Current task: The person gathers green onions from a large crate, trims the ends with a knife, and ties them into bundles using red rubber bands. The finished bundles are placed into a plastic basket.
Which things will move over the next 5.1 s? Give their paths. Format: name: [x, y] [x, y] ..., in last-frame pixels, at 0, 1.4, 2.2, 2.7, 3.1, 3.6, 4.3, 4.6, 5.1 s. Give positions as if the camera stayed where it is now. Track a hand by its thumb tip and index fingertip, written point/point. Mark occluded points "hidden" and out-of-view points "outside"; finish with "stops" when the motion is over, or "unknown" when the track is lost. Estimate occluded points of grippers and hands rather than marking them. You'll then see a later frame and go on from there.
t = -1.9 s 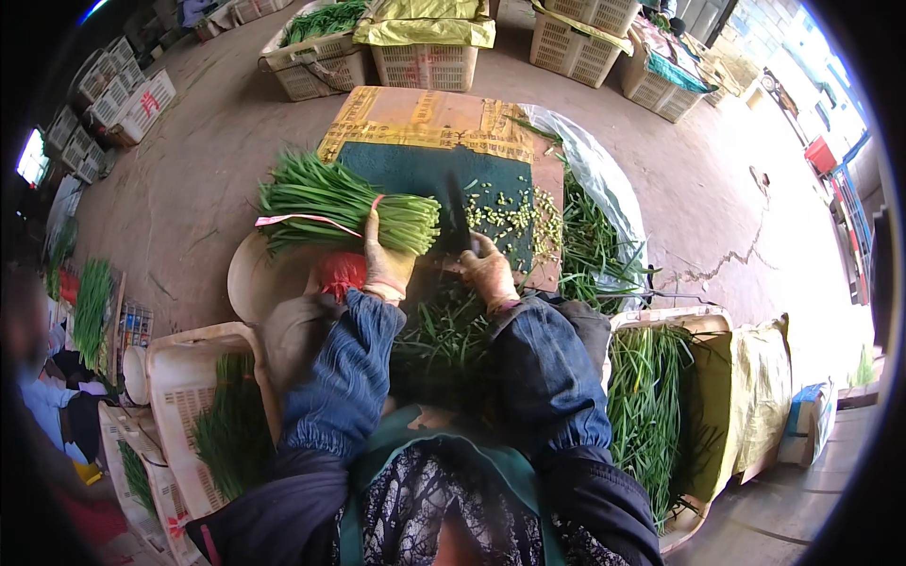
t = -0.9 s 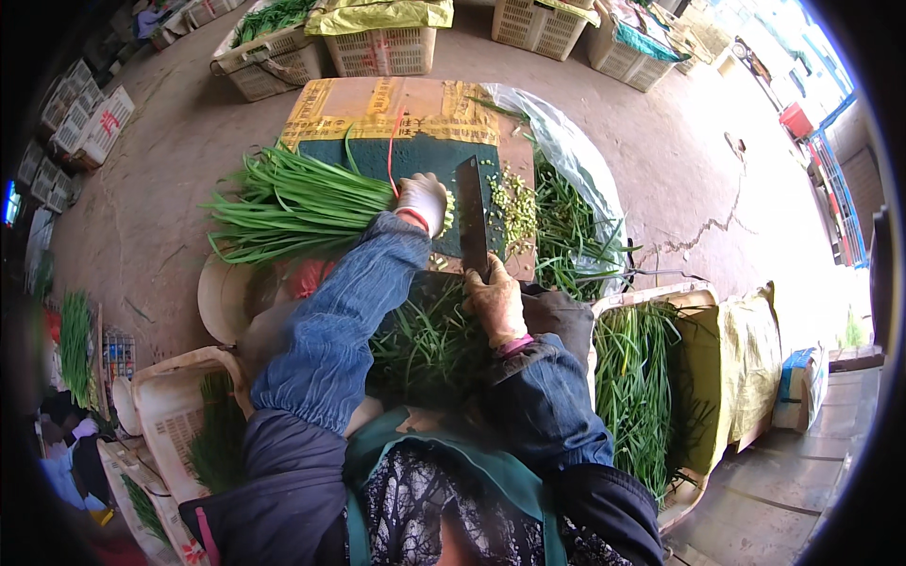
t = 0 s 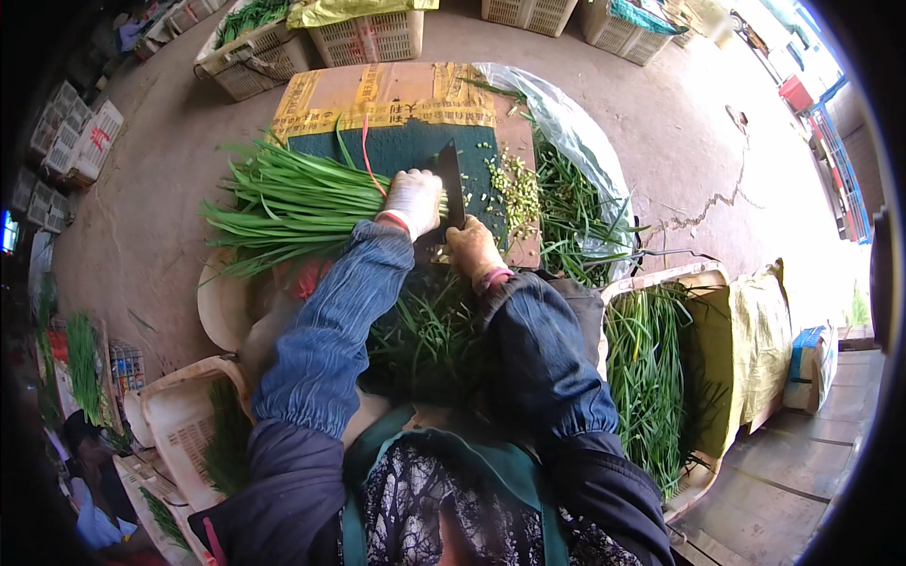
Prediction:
tied bundle of green onions: [328, 202] [342, 251] [282, 293] [275, 306] [277, 312] [284, 307] [278, 298] [177, 262] [180, 250]
cleaver knife: [452, 191] [483, 193] stops
left hand: [426, 213]/[426, 191] [359, 307]/[349, 275] [288, 340]/[263, 311] [292, 344]/[269, 324] [302, 348]/[284, 328] [311, 348]/[293, 324] [287, 337]/[265, 311] [194, 313]/[184, 280] [182, 299]/[183, 283]
right hand: [448, 242]/[453, 237] [358, 286]/[383, 223] [329, 342]/[334, 288] [264, 328]/[221, 302] [302, 295]/[295, 245] [309, 274]/[317, 257] [420, 410]/[421, 354] [228, 283]/[217, 226] [229, 255]/[216, 258]

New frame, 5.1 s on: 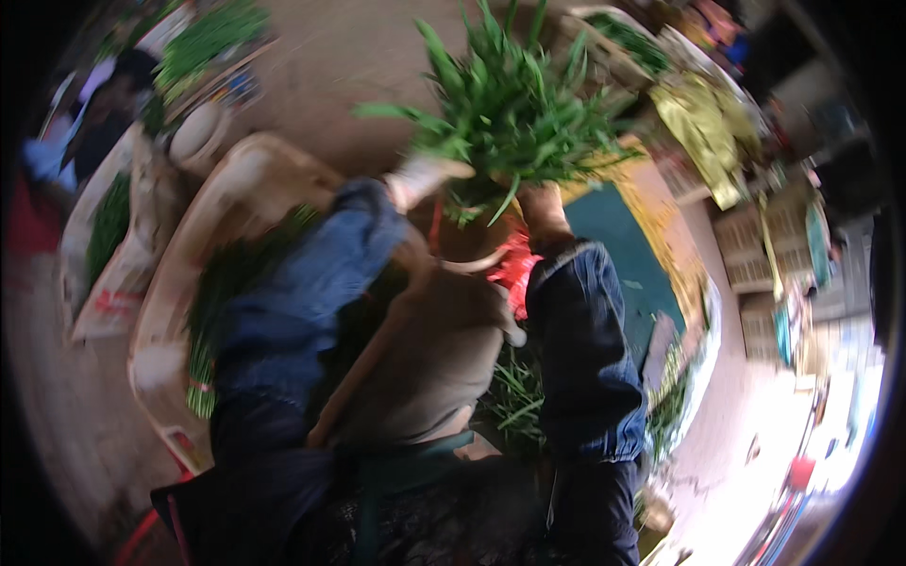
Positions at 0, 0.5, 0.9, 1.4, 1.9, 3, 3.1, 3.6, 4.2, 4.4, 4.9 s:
tied bundle of green onions: [503, 134] [497, 178] [585, 154] [336, 183] [251, 269] [181, 315] [160, 328] [205, 322] [210, 310] [224, 306] [212, 312]
left hand: [471, 168]/[478, 155] [548, 202]/[507, 156] [361, 368]/[393, 258] [254, 249]/[282, 205] [292, 300]/[288, 227] [231, 378]/[211, 353] [233, 379]/[214, 361] [232, 375]/[217, 366] [186, 324]/[182, 332] [192, 324]/[185, 331] [210, 327]/[191, 317]
right hand: [513, 189]/[501, 174] [533, 285]/[531, 266] [545, 320]/[550, 292] [526, 243]/[533, 218] [342, 286]/[303, 194] [249, 289]/[179, 261] [220, 307]/[155, 284] [275, 371]/[243, 352] [318, 362]/[287, 349] [321, 359]/[293, 349] [524, 323]/[522, 301]

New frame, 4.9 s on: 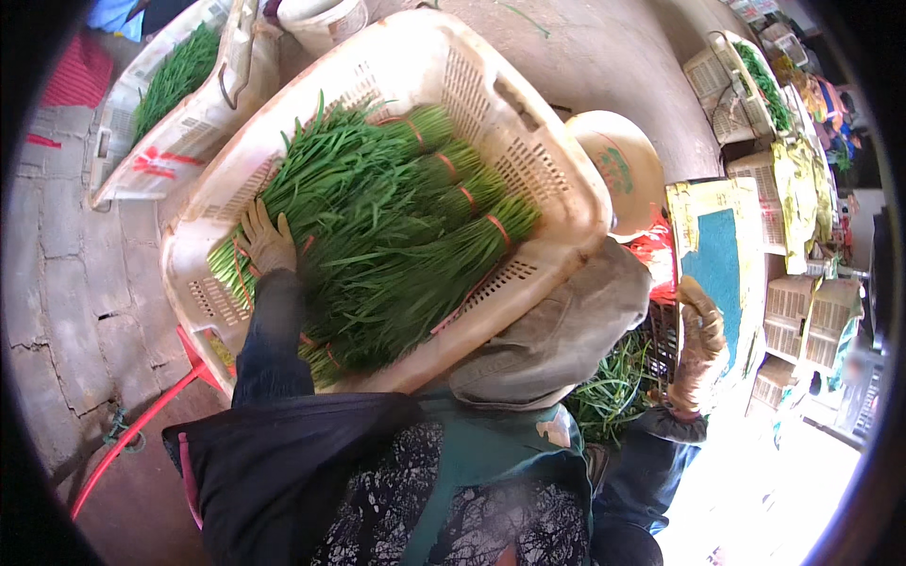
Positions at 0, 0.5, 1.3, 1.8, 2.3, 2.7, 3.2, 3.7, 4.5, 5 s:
tied bundle of green onions: [290, 198] [315, 201] stops
red tie strip: hidden hidden hidden hidden [594, 290] [687, 338] [686, 277] [682, 246] stops
loose bunch of green onions: hidden hidden hidden hidden hidden hidden hidden [591, 495] [610, 532] [623, 545]
left hand: [281, 215]/[259, 200] [480, 236]/[462, 206] [499, 217]/[491, 184] [638, 276]/[643, 265] [656, 290]/[653, 296] [714, 362]/[706, 363] [701, 254]/[710, 254] [730, 259]/[751, 247] [627, 545]/[646, 518] [608, 553]/[620, 547]
right hand: [682, 309]/[687, 289] [626, 373]/[630, 357] [553, 377]/[574, 350] [602, 359]/[607, 346] [654, 386]/[666, 373] [711, 405]/[710, 394] [598, 550]/[602, 550] [585, 502]/[603, 512] [588, 539]/[604, 546] outside

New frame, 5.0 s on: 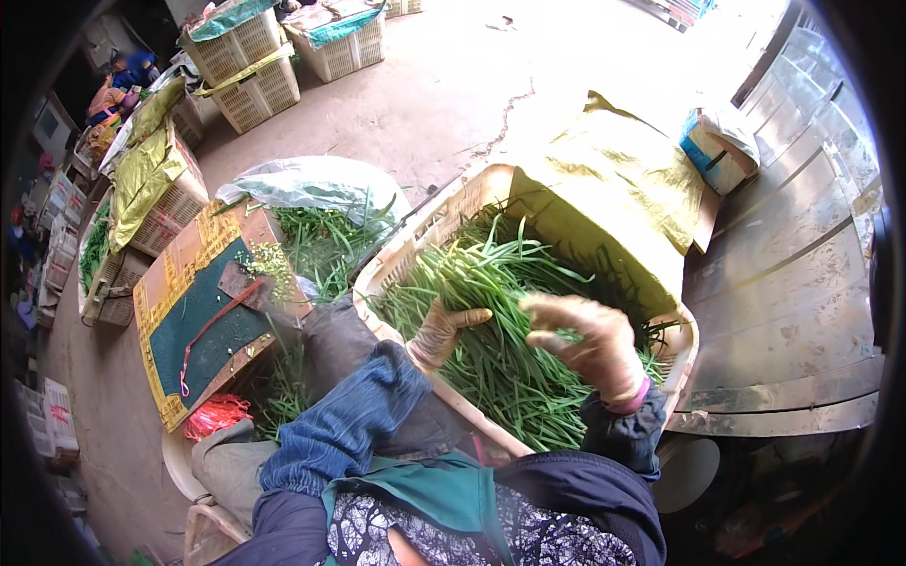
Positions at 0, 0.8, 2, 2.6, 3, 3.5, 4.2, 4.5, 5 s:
loose bunch of green onions: [474, 290] [282, 321] [188, 360] [169, 384] [169, 353] [147, 307] [132, 365] [146, 357] [123, 406]
left hand: [490, 317]/[485, 286] [238, 411]/[310, 391] [212, 422]/[208, 393] [202, 425]/[199, 393] [215, 420]/[213, 389] [163, 340]/[158, 306] [160, 387]/[155, 365] [157, 367]/[151, 341] [108, 384]/[109, 374]
right hand: [530, 360]/[533, 299] [246, 301]/[222, 193] [249, 367]/[220, 357] [207, 389]/[201, 367] [156, 362]/[161, 343] [154, 358]/[153, 336] [134, 396]/[121, 361] [158, 344]/[152, 331] [258, 422]/[244, 394]

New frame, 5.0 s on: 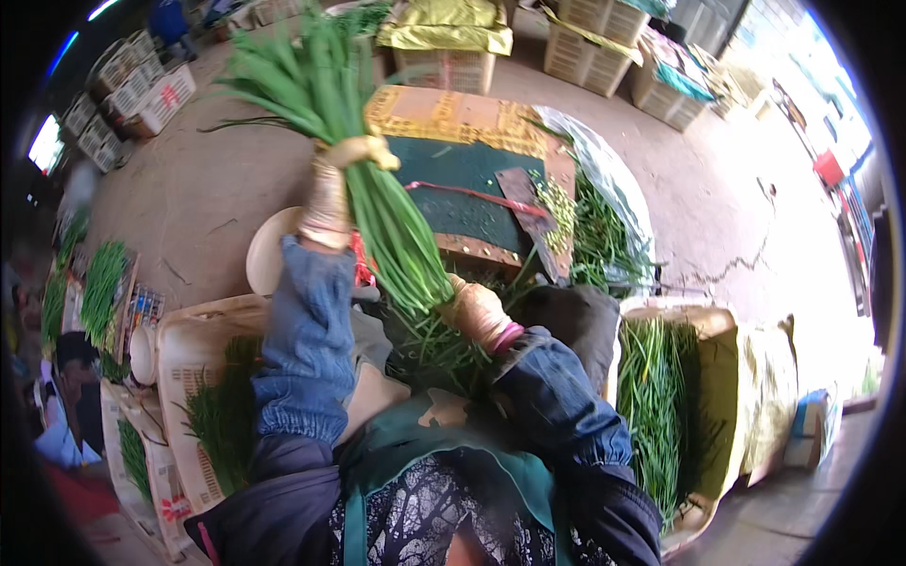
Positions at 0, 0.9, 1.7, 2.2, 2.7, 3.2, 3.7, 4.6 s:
loose bunch of green onions: [361, 177] [334, 233] [339, 222] [335, 221] [331, 220] [334, 226] [325, 222] [309, 229]
left hand: [374, 141]/[378, 134] [257, 170]/[267, 160] [264, 173]/[267, 165] [249, 193]/[248, 183] [255, 197]/[253, 190] [275, 210]/[275, 201] [286, 207]/[286, 193] [237, 219]/[236, 211]
right hand: [435, 309]/[444, 276] [460, 281]/[439, 265] [490, 323]/[489, 319] [449, 278]/[443, 257] [475, 286]/[471, 282] [424, 304]/[427, 294] [460, 281]/[445, 277] [464, 318]/[459, 304]

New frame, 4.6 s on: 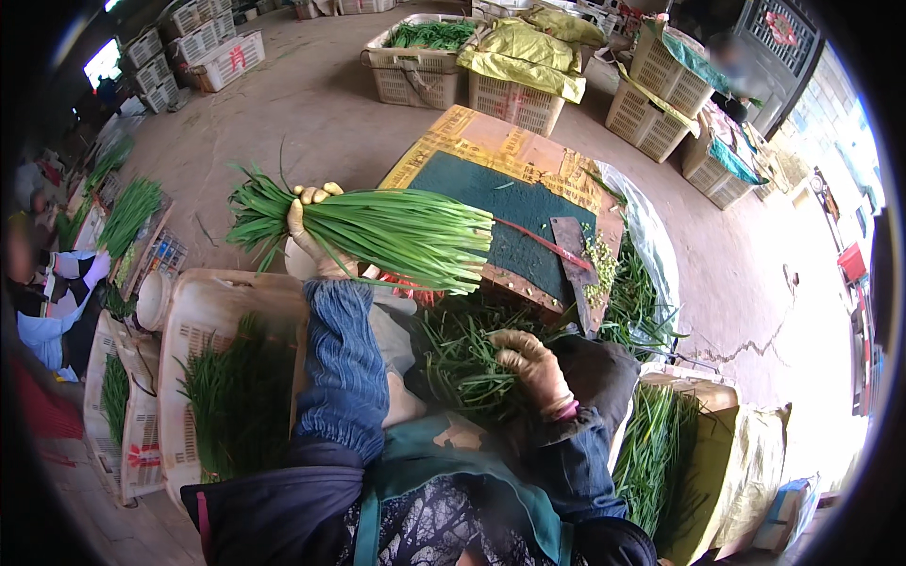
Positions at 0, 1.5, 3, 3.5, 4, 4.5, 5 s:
loose bunch of green onions: [368, 229] [365, 232] [419, 200] [490, 178] [508, 275] [427, 251] [420, 246]
left hand: [298, 201]/[298, 191] [304, 198]/[303, 188] [432, 173]/[425, 152] [542, 204]/[531, 178] [526, 220]/[552, 212] [413, 184]/[430, 172] [401, 191]/[417, 177]
right hand: [499, 351]/[497, 337] [471, 334]/[458, 318] [459, 327]/[446, 332] [481, 287]/[544, 221] [519, 261]/[480, 269] [509, 363]/[504, 354] [484, 333]/[484, 328]

